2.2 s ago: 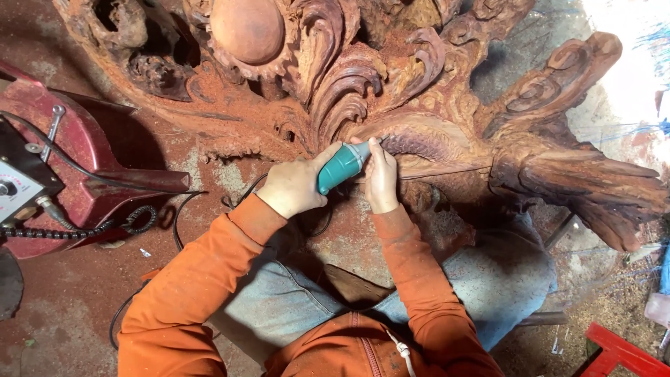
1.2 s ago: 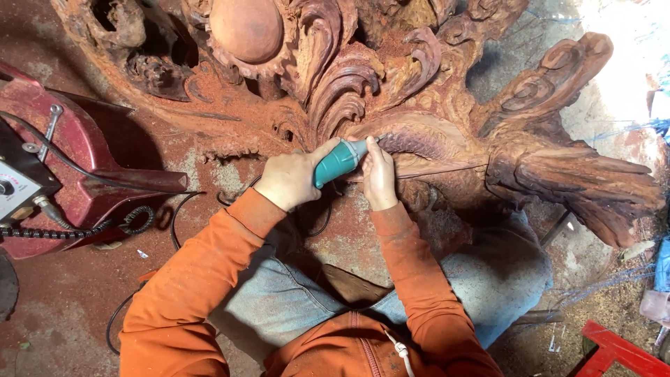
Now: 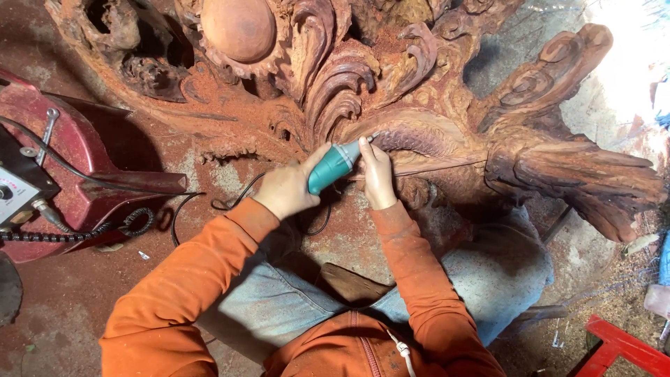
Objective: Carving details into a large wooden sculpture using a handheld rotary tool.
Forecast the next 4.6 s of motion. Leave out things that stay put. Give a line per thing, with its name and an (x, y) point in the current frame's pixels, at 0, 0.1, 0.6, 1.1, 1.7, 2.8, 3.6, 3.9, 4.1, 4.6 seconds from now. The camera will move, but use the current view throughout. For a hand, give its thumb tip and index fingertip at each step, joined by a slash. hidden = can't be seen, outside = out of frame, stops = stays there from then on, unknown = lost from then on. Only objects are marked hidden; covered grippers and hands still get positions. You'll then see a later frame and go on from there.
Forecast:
teal rotary carving tool: (334, 165) (336, 172) (341, 176) (343, 176) (339, 177) (329, 160) (333, 162) (333, 171) stops
left hand: (315, 195)/(325, 144) (322, 204)/(327, 153) (328, 210)/(332, 155) (329, 210)/(334, 157) (332, 212)/(328, 158) (306, 192)/(322, 137) (314, 196)/(324, 138) (320, 202)/(322, 148) (322, 203)/(322, 149) (318, 208)/(323, 152)
right hand: (361, 137)/(355, 145) (359, 138)/(352, 144) (366, 141)/(354, 140) (368, 140)/(355, 141) (359, 141)/(349, 146) (357, 131)/(350, 130) (356, 134)/(348, 133) (355, 140)/(344, 137) stops

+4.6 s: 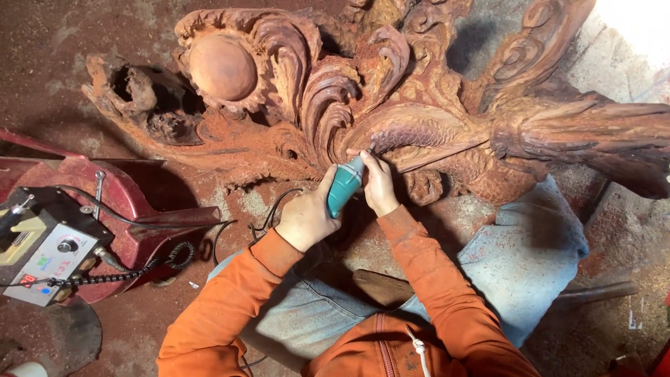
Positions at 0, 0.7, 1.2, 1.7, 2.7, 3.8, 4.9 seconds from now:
teal rotary carving tool: (347, 183) (340, 179) (339, 178) (335, 181) (328, 155) (332, 176) (341, 180)
left hand: (335, 219)/(331, 165) (323, 213)/(328, 159) (323, 213)/(328, 157) (323, 215)/(325, 162) (299, 181)/(315, 135) (315, 211)/(315, 164) (335, 214)/(328, 167)
right hand: (361, 153)/(350, 149) (364, 148)/(353, 143) (361, 147)/(348, 143) (355, 147)/(348, 144) (361, 136)/(358, 137) (354, 149)/(350, 157) (360, 146)/(358, 160)

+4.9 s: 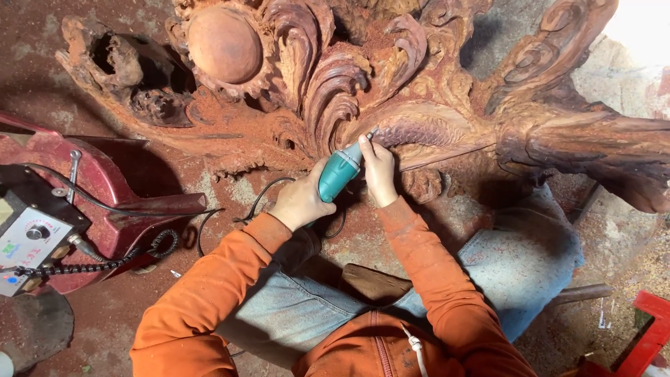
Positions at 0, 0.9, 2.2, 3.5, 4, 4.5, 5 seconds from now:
teal rotary carving tool: (339, 173) (338, 159) (338, 167) (340, 172) (340, 176) (342, 180) (342, 182)
left hand: (332, 208)/(326, 159) (322, 195)/(320, 141) (328, 204)/(317, 156) (329, 210)/(320, 160) (330, 211)/(323, 162) (337, 215)/(327, 168) (334, 218)/(327, 170)
right hand: (360, 139)/(356, 153) (363, 122)/(356, 133) (359, 135)/(347, 135) (362, 139)/(350, 135) (358, 140)/(351, 146) (358, 144)/(354, 157) (359, 146)/(350, 148)

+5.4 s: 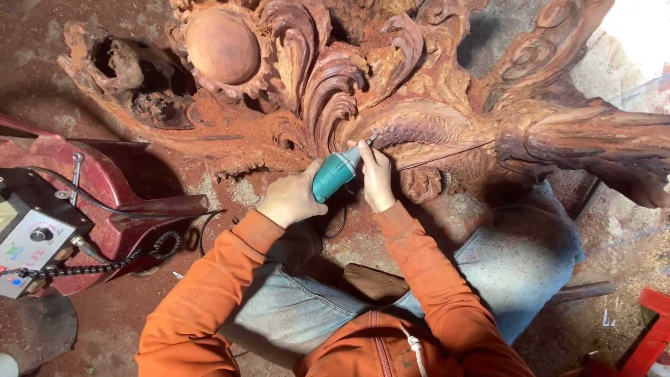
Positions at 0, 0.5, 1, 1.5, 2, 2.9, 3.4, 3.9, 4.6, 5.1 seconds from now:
teal rotary carving tool: (335, 174) (332, 173) (339, 181) (342, 184) (338, 185) (339, 179) (341, 185) (346, 188) stops
left hand: (323, 209)/(320, 162) (321, 208)/(317, 162) (332, 215)/(327, 169) (337, 220)/(329, 173) (330, 221)/(324, 174) (328, 215)/(322, 170) (334, 221)/(324, 179) (340, 225)/(326, 181) (343, 228)/(329, 181) (346, 227)/(331, 180)
right hand: (359, 141)/(349, 141) (355, 139)/(347, 149) (360, 149)/(354, 159) (360, 152)/(352, 152) (360, 154)/(352, 153) (361, 146)/(352, 154) (357, 149)/(349, 154) (360, 152)/(350, 152) (365, 152)/(354, 148) (370, 151)/(359, 148)

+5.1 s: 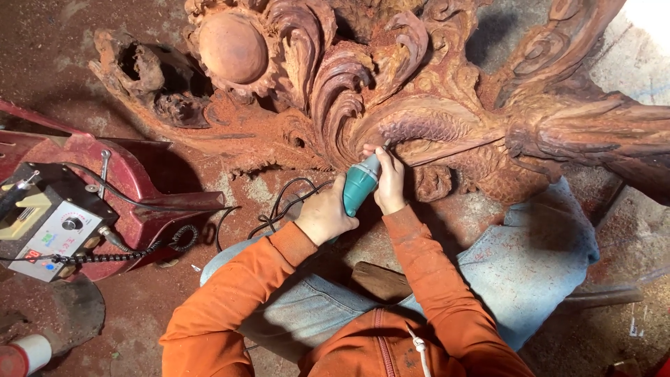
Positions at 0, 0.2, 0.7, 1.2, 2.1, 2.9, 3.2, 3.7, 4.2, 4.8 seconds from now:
teal rotary carving tool: (360, 183) (360, 183) (353, 179) (353, 176) (352, 172) (355, 181) (358, 180) (360, 179) (358, 191) (372, 203)
left hand: (354, 222)/(341, 176) (352, 221)/(341, 174) (346, 216)/(338, 170) (344, 213)/(340, 167) (337, 206)/(337, 163) (351, 216)/(343, 173) (356, 215)/(347, 171) (357, 214)/(349, 169) (361, 227)/(349, 184) (397, 233)/(369, 194)
right hand: (379, 148)/(369, 144) (380, 147)/(369, 144) (373, 146)/(366, 150) (373, 141)/(369, 152) (380, 137)/(379, 150) (373, 141)/(375, 153) (375, 140)/(375, 151) (376, 142)/(376, 149) (370, 149)/(369, 158) (370, 155)/(373, 165)

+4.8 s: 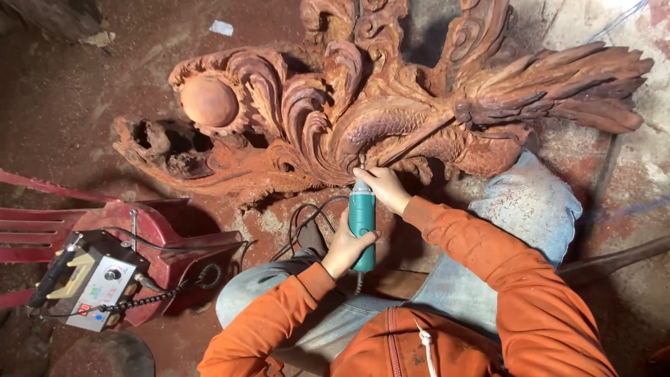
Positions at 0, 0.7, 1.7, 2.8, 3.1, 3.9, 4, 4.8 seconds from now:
left hand: (385, 233)/(358, 206) (366, 238)/(345, 194) (372, 227)/(348, 189) (375, 228)/(346, 192) (376, 229)/(346, 193) (374, 229)/(345, 192) (376, 229)/(348, 191) (385, 236)/(355, 200)

